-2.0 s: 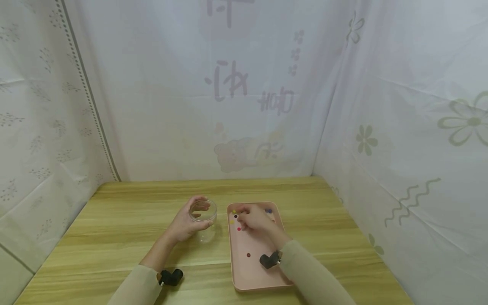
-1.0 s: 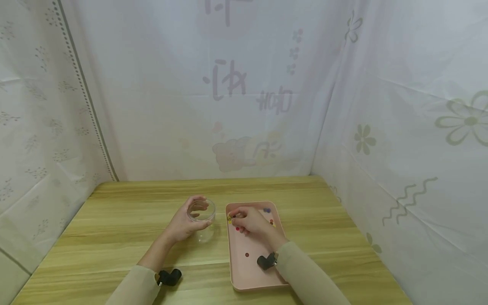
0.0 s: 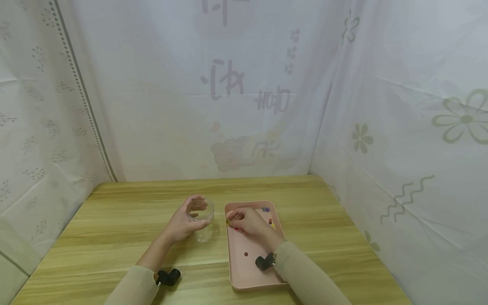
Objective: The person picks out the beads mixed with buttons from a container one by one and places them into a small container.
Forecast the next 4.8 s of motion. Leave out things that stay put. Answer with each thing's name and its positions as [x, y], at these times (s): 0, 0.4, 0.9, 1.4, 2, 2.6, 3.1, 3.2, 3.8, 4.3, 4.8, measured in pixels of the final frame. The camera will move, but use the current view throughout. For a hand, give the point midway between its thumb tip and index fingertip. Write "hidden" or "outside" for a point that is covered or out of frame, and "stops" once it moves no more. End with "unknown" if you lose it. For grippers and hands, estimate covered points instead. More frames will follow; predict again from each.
yellow bead: [228, 222] [228, 222] [229, 220] [230, 215] [231, 207] [231, 200] [226, 196] [225, 196] [214, 197] [206, 202] [202, 207]
right hand: [237, 223] [237, 222] [237, 221] [237, 216] [239, 207] [239, 200] [233, 197] [232, 197] [221, 198] [214, 204] [212, 209]

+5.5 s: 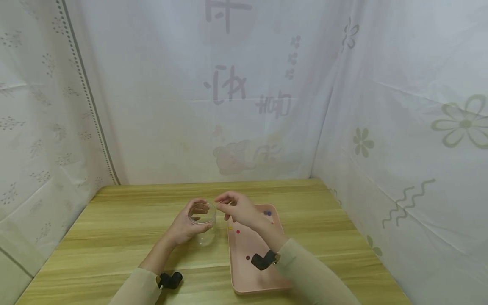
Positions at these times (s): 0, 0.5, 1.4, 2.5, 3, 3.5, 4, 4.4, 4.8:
dark blue bead: [269, 213] hidden hidden [248, 217] [242, 217] [236, 220] stops
gray-blue bead: hidden [242, 214] [242, 214] [240, 214] [230, 216] [230, 225] stops
green bead: hidden hidden [255, 214] [244, 214] [234, 215] [229, 221] stops
gray-blue bead: [266, 213] hidden hidden [248, 213] [238, 215] [232, 215] stops
right hand: [224, 205] [246, 200] [272, 214] [260, 215] [254, 219] [246, 223] stops

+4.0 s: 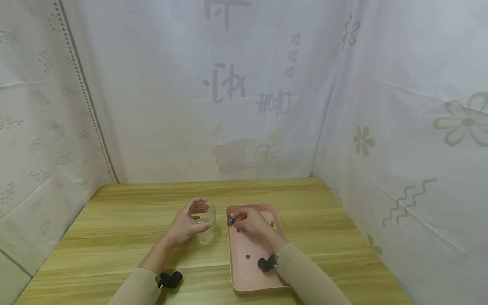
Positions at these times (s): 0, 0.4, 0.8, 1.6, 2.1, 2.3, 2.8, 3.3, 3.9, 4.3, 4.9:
dark blue bead: [233, 221] [233, 221] [233, 219] [234, 205] [235, 200] [233, 198] [228, 195] [222, 196] [215, 200] [210, 206] [207, 210]
right hand: [241, 224] [242, 223] [242, 221] [242, 206] [243, 201] [242, 199] [236, 197] [229, 197] [222, 203] [218, 207] [214, 212]

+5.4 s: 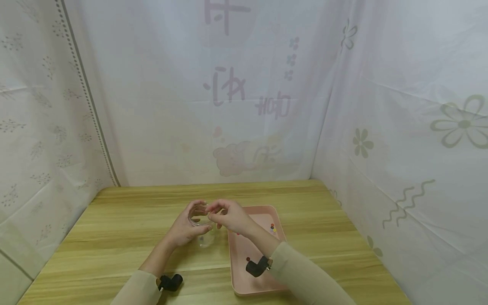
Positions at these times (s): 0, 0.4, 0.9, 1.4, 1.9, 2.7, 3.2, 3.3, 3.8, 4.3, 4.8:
right hand: [216, 215] [226, 207] [242, 204] [248, 206] [243, 213] [240, 225] [240, 228] [240, 228] [239, 229] [240, 229] [240, 224]

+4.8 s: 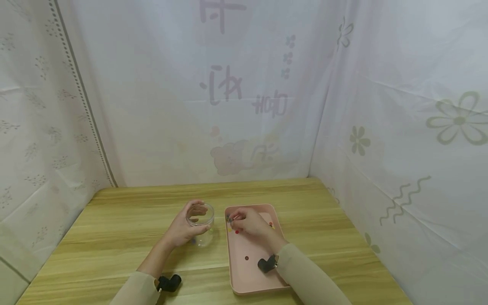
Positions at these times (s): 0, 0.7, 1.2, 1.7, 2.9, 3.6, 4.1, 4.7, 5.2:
gray-blue bead: [230, 220] [232, 214] [236, 209] [237, 203] [218, 200] [208, 208] [203, 213] [204, 214] hidden
right hand: [238, 224] [240, 216] [243, 211] [244, 205] [224, 202] [214, 210] [211, 216] [211, 217] [216, 211]

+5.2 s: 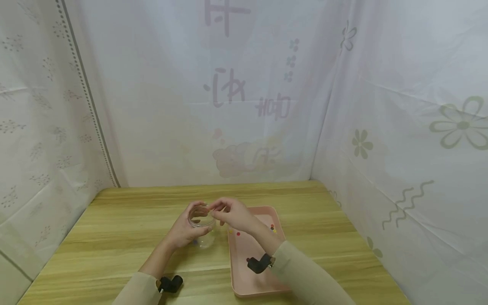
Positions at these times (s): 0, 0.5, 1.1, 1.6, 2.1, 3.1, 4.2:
right hand: [218, 213] [239, 203] [249, 206] [243, 212] [242, 220] [239, 226] [240, 219]

